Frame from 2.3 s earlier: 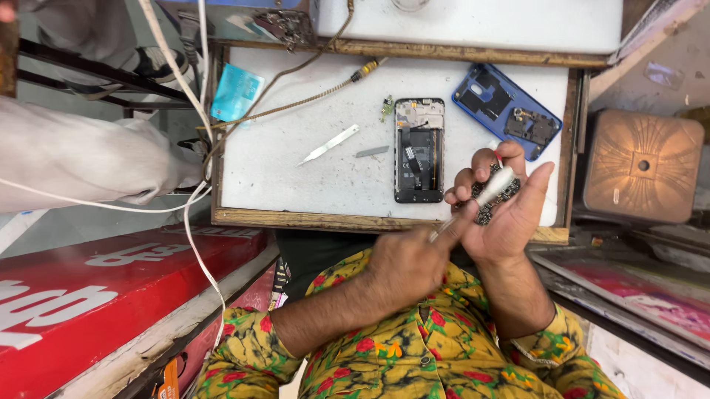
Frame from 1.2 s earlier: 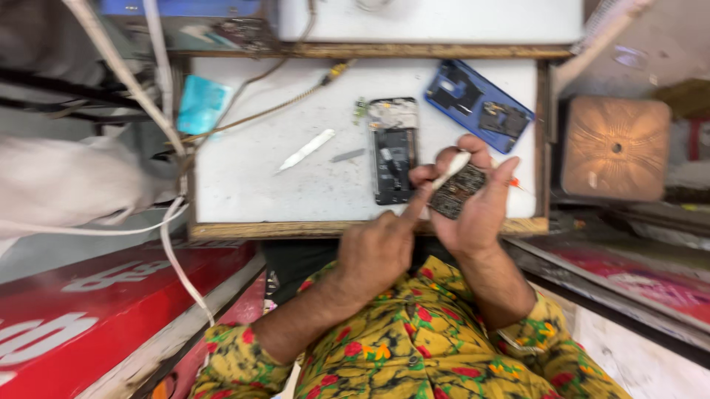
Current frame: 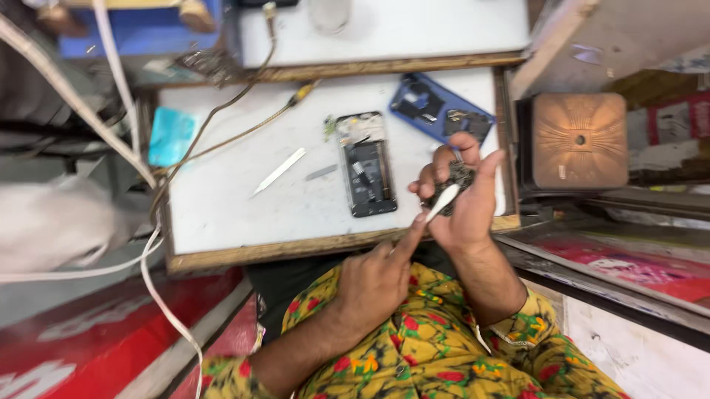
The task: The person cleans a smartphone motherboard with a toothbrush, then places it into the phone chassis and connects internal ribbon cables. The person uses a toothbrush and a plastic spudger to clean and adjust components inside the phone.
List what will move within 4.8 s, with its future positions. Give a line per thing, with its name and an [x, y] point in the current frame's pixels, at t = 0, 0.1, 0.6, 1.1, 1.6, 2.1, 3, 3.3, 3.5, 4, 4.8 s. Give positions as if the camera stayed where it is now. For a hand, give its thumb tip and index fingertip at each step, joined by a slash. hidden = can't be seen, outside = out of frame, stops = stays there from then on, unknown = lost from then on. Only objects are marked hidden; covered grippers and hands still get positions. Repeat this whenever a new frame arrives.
phone motherboard: [449, 190] [443, 197] [461, 183] [453, 186] [460, 188] [459, 187] [454, 190] [446, 203] [441, 204] [451, 198] [450, 203]
white toothbrush: [422, 224] [418, 208] [415, 222] [416, 214] [410, 222] [417, 227] [412, 218] [418, 213] [416, 210] [408, 226] [415, 218]
right hand: [498, 159]/[449, 149] [496, 159]/[444, 152] [511, 147]/[470, 132] [488, 151]/[472, 135] [490, 158]/[480, 144] [491, 159]/[481, 149] [480, 163]/[471, 140] [484, 166]/[455, 145] [489, 168]/[446, 149] [500, 163]/[461, 141] [500, 169]/[460, 148]

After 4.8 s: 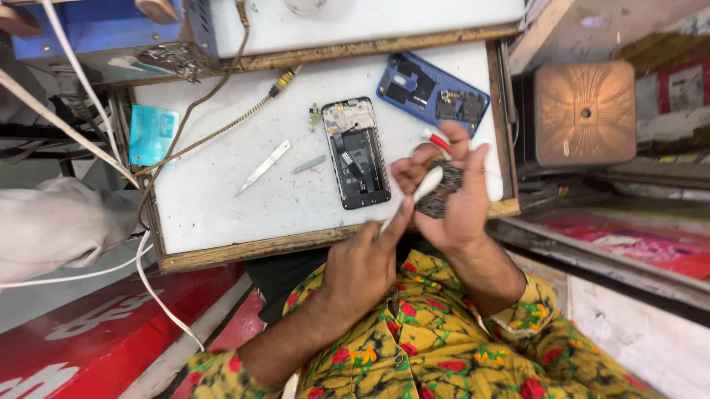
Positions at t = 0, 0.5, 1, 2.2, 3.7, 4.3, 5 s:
phone motherboard: [439, 190] [428, 181] [418, 187] [425, 174] [429, 173] [431, 172] [440, 167]
white toothbrush: [404, 208] [409, 215] [407, 205] [350, 197] [396, 202] [385, 219] [380, 226]
left hand: [389, 246]/[404, 205] [399, 253]/[416, 204] [397, 239]/[412, 197] [338, 211]/[337, 186] [383, 228]/[394, 189] [386, 234]/[402, 192] [380, 255]/[394, 216]
right hand: [491, 151]/[448, 130] [490, 145]/[434, 132] [478, 152]/[427, 137] [464, 128]/[423, 121] [481, 134]/[438, 104] [452, 129]/[439, 103] [472, 129]/[462, 105]

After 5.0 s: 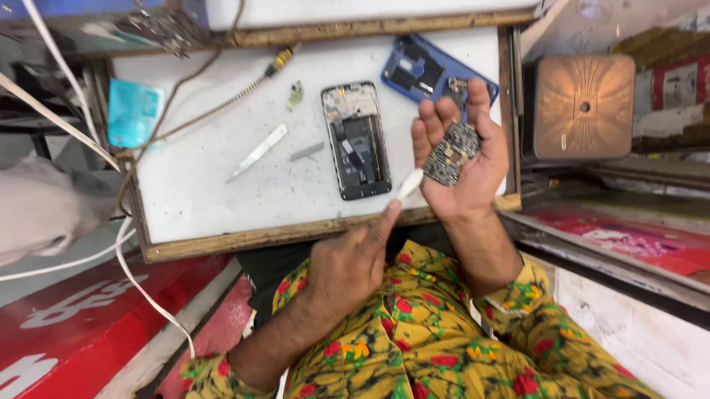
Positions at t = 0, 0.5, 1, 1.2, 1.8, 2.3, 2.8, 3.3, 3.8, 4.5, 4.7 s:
phone motherboard: [450, 153] [441, 161] [444, 161] [442, 166] [437, 171] [434, 177] [401, 206] [375, 283] [354, 216] [388, 169] [387, 170]
white toothbrush: [387, 213] [395, 207] [391, 193] [397, 198] [372, 195] [207, 138] [201, 160] stops
left hand: [385, 243]/[402, 203] [393, 239]/[413, 198] [390, 231]/[410, 196] [391, 230]/[418, 197] [361, 222]/[378, 187] [239, 168]/[219, 135] [398, 238]/[400, 204] [325, 326]/[381, 267] [321, 246]/[360, 198] [378, 206]/[353, 164] [377, 210]/[350, 163]
right hand: [487, 114]/[479, 88] [471, 121]/[468, 94] [474, 124]/[472, 93] [471, 126]/[460, 98] [501, 126]/[450, 104] [484, 123]/[427, 108] [444, 155]/[381, 131] [497, 149]/[449, 131] [417, 192]/[417, 166] [409, 178]/[392, 159] [409, 183]/[397, 155]

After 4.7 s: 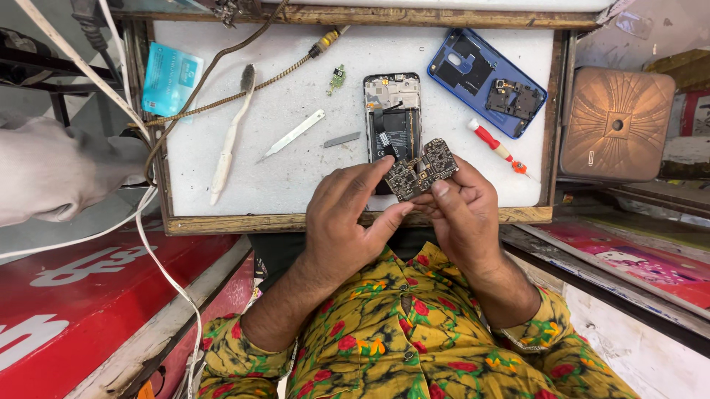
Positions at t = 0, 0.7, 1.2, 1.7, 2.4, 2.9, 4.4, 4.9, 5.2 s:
phone motherboard: [420, 170] [415, 186] [414, 192] [394, 194] [383, 189] [374, 183] [387, 172] [386, 179] [375, 180]
red and white screwdriver: [500, 150] [500, 150] [500, 150] [500, 150] [508, 130] outside hidden hidden outside
left hand: [407, 210]/[388, 158] [403, 224]/[386, 168] [404, 227]/[387, 170] [383, 218]/[375, 171] [375, 212]/[365, 168] [367, 206]/[356, 161] [377, 200]/[366, 155] [367, 194]/[361, 167] [351, 183]/[348, 167]
right hand: [440, 185]/[429, 155] [438, 202]/[442, 151] [433, 208]/[439, 158] [424, 209]/[430, 168] [512, 149]/[523, 143] outside [421, 173]/[413, 140] [413, 182]/[408, 149] [417, 180]/[412, 154]

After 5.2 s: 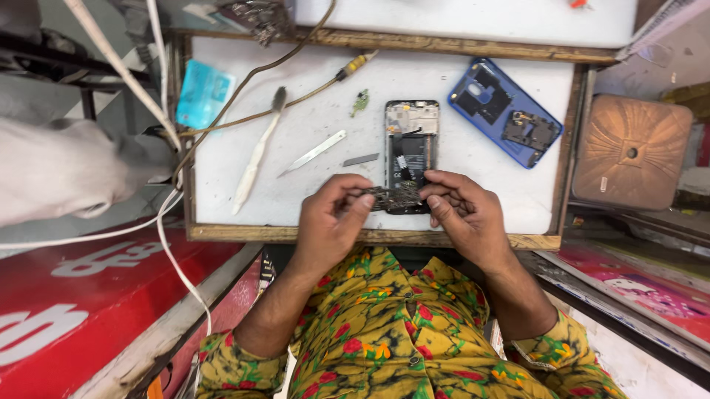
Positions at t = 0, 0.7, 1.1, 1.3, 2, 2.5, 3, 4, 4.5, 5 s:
phone motherboard: [393, 198] [401, 114] [418, 101] [416, 100] [413, 117] [414, 120] [415, 104] [416, 108] [426, 113] [446, 97]
left hand: [370, 200]/[368, 185] [372, 123]/[371, 110] [395, 94]/[399, 87] [390, 92]/[395, 85] [391, 105]/[396, 98] [391, 105]/[400, 99] [391, 99]/[399, 86] [389, 96]/[400, 86] [398, 99]/[407, 86] [432, 205]/[417, 151]
right hand: [433, 201]/[429, 176] [430, 199]/[430, 188] [449, 193]/[441, 181] [444, 187]/[438, 176] [435, 187]/[438, 175] [431, 201]/[426, 191] [432, 196]/[428, 178] [453, 212]/[443, 224] [446, 127]/[444, 113] [465, 115]/[465, 112]

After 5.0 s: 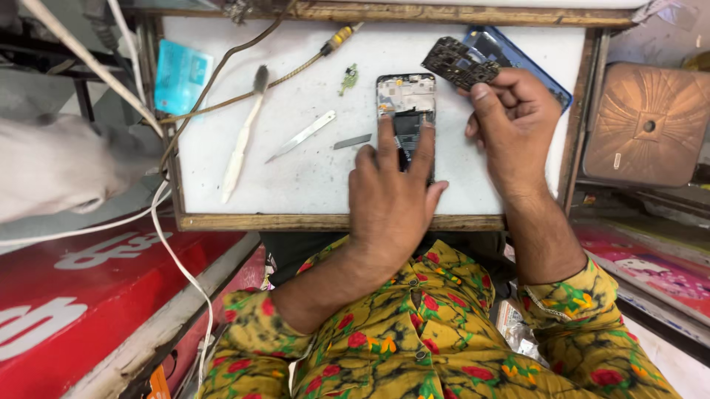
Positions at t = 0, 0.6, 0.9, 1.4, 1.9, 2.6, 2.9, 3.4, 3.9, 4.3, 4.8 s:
phone motherboard: [459, 63] [458, 69] [468, 91] [473, 117] [471, 127] [472, 125] [471, 124] [476, 108] [462, 113] [457, 115] [455, 116]
open phone chassis with battery: [406, 131] [409, 152] [409, 152] [419, 143] [438, 149] stops
small gray metal blade: [352, 141] [361, 137] [332, 117] [284, 85] stops
left hand: [442, 187]/[426, 127] [356, 153]/[347, 130] [332, 138]/[328, 135] [416, 204]/[413, 153] [452, 149]/[464, 92] [453, 141]/[462, 89] [453, 139]/[461, 87] [449, 98]/[471, 74] [441, 91]/[453, 78] [438, 94]/[448, 81] [439, 96]/[447, 81]
right hand: [481, 84]/[481, 81] [481, 91]/[494, 65] [489, 113]/[508, 78] [491, 141]/[510, 120] [488, 157]/[498, 116] [476, 162]/[501, 110] [475, 161]/[502, 108] [481, 142]/[508, 103] [473, 145]/[492, 104] [473, 143]/[485, 110] [471, 143]/[482, 109]

